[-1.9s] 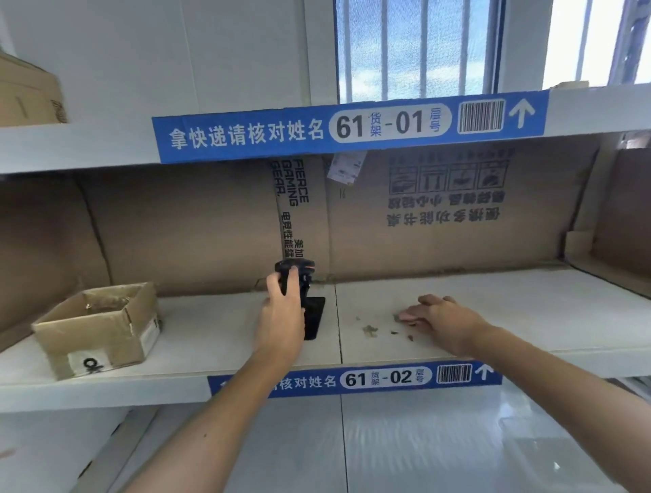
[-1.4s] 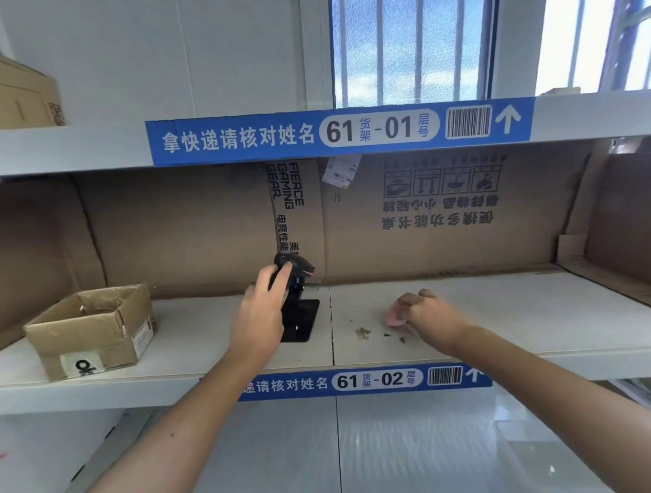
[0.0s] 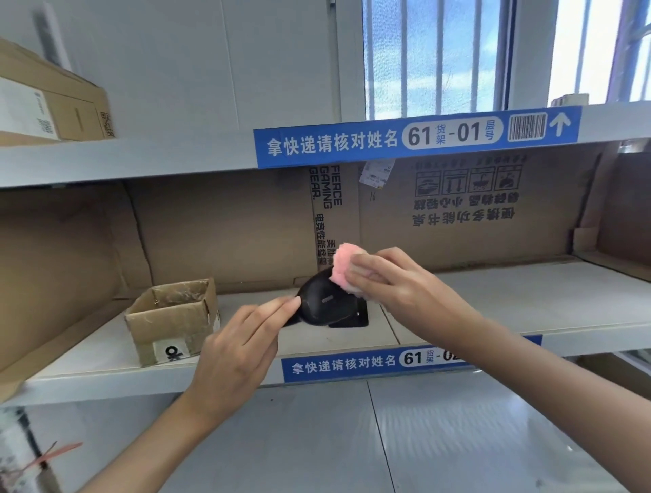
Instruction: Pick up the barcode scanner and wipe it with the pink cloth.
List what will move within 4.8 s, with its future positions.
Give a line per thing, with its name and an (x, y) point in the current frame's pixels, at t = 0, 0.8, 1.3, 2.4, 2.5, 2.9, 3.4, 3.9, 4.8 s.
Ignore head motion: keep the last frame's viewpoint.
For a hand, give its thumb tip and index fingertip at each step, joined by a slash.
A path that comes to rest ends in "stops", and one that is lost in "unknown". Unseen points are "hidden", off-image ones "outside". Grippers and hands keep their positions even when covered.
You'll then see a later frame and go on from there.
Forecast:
black and orange barcode scanner: (323, 302) (285, 331) (293, 327) (280, 337) (287, 337) (293, 341) (274, 332) (253, 348) (248, 350)
pink cloth: (349, 268) (279, 295) (325, 276) (304, 322) (323, 318) (338, 306) (317, 316) (277, 319) (260, 323)
left hand: (274, 328)/(293, 296) (244, 342)/(259, 307) (245, 352)/(256, 307) (267, 362)/(278, 309) (264, 363)/(276, 310) (256, 368)/(267, 317) (264, 365)/(265, 307) (270, 366)/(268, 310) (268, 355)/(275, 308)
right hand: (382, 286)/(353, 270) (322, 307)/(292, 297) (378, 293)/(332, 280) (360, 333)/(301, 319) (380, 331)/(322, 317) (412, 314)/(340, 300) (376, 323)/(320, 314) (337, 333)/(279, 320) (312, 332)/(263, 318)

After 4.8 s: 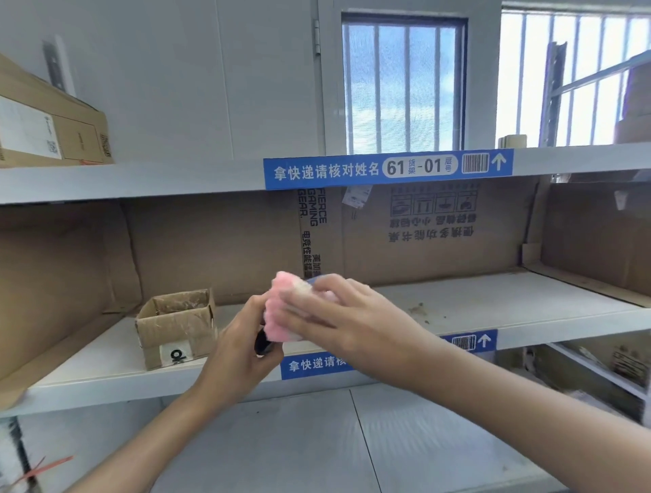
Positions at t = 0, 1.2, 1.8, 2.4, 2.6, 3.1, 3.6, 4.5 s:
black and orange barcode scanner: (264, 337) (290, 307) (297, 316) (305, 296) (303, 291) (299, 287) stops
pink cloth: (286, 306) (336, 285) (302, 287) (302, 280) (306, 289) (314, 283) (309, 315) (320, 346)
left hand: (278, 344)/(288, 301) (287, 339)/(281, 290) (298, 335)/(288, 292) (309, 329)/(299, 287) (311, 333)/(300, 288) (301, 328)/(294, 281) (287, 284)/(301, 282) (292, 294)/(280, 286)
right hand: (328, 309)/(285, 304) (367, 303)/(332, 286) (338, 299)/(298, 283) (333, 295)/(296, 281) (320, 314)/(298, 292) (328, 291)/(307, 275) (340, 322)/(302, 317) (350, 351)/(310, 349)

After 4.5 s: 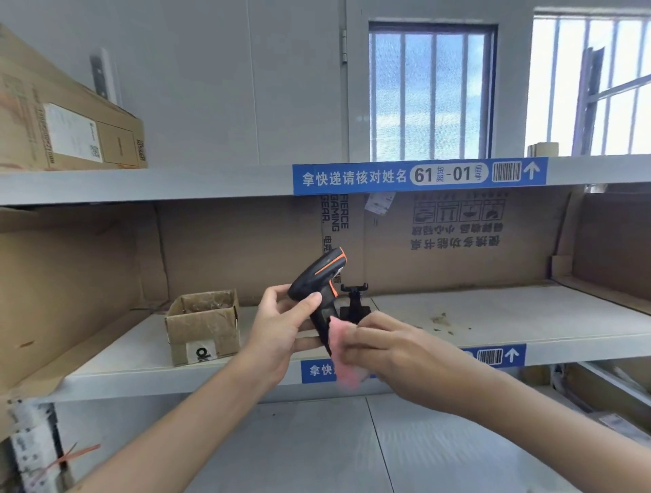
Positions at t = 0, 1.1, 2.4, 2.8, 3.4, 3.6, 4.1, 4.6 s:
black and orange barcode scanner: (321, 293) (328, 291) (373, 326) (394, 311) (419, 304) (410, 313) (429, 313) (443, 319)
pink cloth: (346, 352) (353, 324) (436, 315) (416, 349) (410, 331) (426, 357) (445, 347) (451, 348)
left hand: (318, 298)/(306, 290) (318, 302)/(310, 286) (357, 351)/(374, 298) (376, 339)/(393, 291) (409, 320)/(405, 291) (410, 323)/(402, 290) (423, 328)/(427, 293) (430, 344)/(441, 301)
right hand: (376, 358)/(336, 354) (376, 332)/(343, 315) (460, 317)/(432, 294) (420, 362)/(410, 341) (429, 344)/(407, 325) (444, 367)/(423, 350) (468, 355)/(440, 341) (470, 363)/(450, 349)

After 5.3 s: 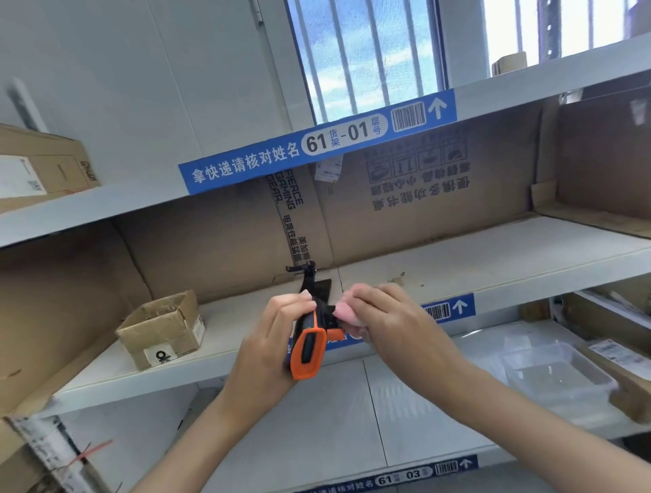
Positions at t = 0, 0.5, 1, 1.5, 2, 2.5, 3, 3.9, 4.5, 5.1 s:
black and orange barcode scanner: (312, 333) (321, 355) (322, 357) (323, 366) (322, 345) (317, 335) (311, 321) (300, 319) (290, 301) (305, 333)
pink cloth: (350, 314) (352, 319) (353, 315) (329, 316) (356, 302) (378, 306) (364, 297) (362, 291) (372, 287) (372, 307)
left hand: (313, 346)/(312, 301) (318, 352)/(327, 326) (307, 344)/(321, 333) (311, 346)/(322, 340) (312, 340)/(322, 339) (300, 332)/(315, 324) (312, 335)/(305, 298) (303, 345)/(285, 298) (295, 332)/(268, 294) (294, 352)/(292, 311)
right hand: (364, 324)/(346, 299) (369, 335)/(347, 304) (371, 337)/(345, 304) (346, 325)/(320, 299) (364, 297)/(347, 285) (380, 307)/(373, 293) (387, 310)/(363, 283) (393, 299)/(366, 276) (396, 302)/(374, 275) (374, 312)/(371, 288)

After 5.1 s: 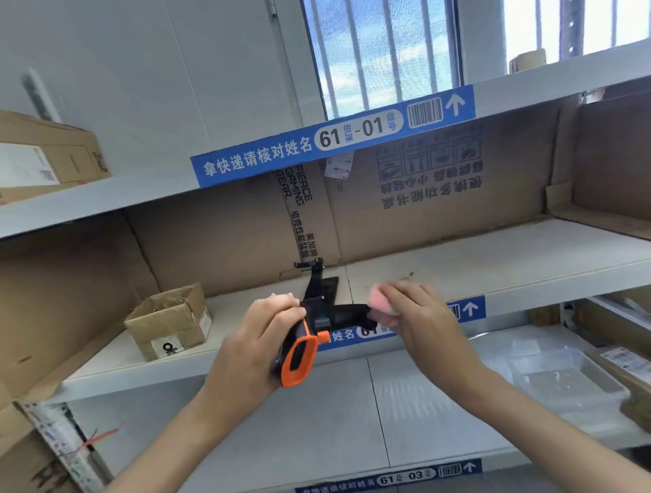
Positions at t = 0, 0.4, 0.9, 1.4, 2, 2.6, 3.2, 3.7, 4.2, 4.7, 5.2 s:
black and orange barcode scanner: (314, 330) (326, 364) (333, 356) (344, 367) (348, 374) (336, 352) (327, 355) (307, 355) (282, 337) (260, 326) (245, 327)
pink cloth: (382, 306) (356, 331) (350, 337) (361, 326) (382, 346) (378, 335) (367, 327) (333, 320) (318, 302) (296, 305) (238, 331)
left hand: (303, 349)/(302, 308) (319, 350)/(329, 344) (335, 373)/(351, 390) (341, 391)/(355, 414) (332, 380)/(355, 418) (325, 367)/(342, 390) (317, 361)/(334, 382) (300, 344)/(316, 345) (276, 347)/(270, 312) (264, 356)/(247, 317) (260, 358)/(251, 319)
right hand: (384, 312)/(382, 287) (371, 342)/(345, 314) (360, 331)/(329, 321) (372, 314)/(342, 308) (392, 357)/(366, 335) (384, 338)/(364, 319) (372, 330)/(359, 320) (343, 317)/(325, 301) (340, 298)/(324, 277) (314, 305)/(308, 284) (277, 330)/(256, 311)

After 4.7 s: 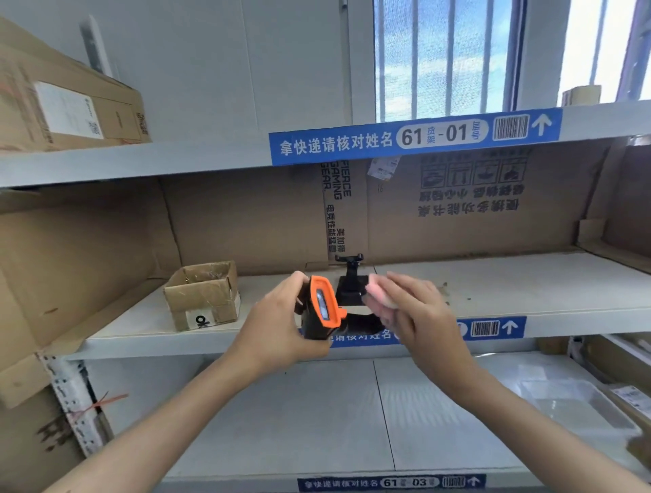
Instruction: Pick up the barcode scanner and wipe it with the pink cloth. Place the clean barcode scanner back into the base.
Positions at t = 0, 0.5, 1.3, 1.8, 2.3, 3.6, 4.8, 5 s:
black and orange barcode scanner: (329, 313) (311, 311) (307, 294) (303, 270) (313, 269) (365, 248) (356, 241) (355, 248)
pink cloth: (380, 297) (334, 313) (348, 305) (374, 333) (352, 302) (460, 298) stops
left hand: (330, 343)/(317, 302) (328, 344)/(315, 304) (316, 294)/(296, 285) (306, 250)/(291, 267) (318, 253)/(301, 272) (378, 237)/(350, 233) (334, 227)/(373, 219) (341, 234)/(373, 229)
right hand: (390, 300)/(380, 279) (356, 319)/(335, 297) (353, 313)/(350, 290) (394, 348)/(371, 321) (378, 320)/(349, 300) (358, 280)/(369, 256) (366, 302)/(351, 263) (358, 304)/(347, 267)

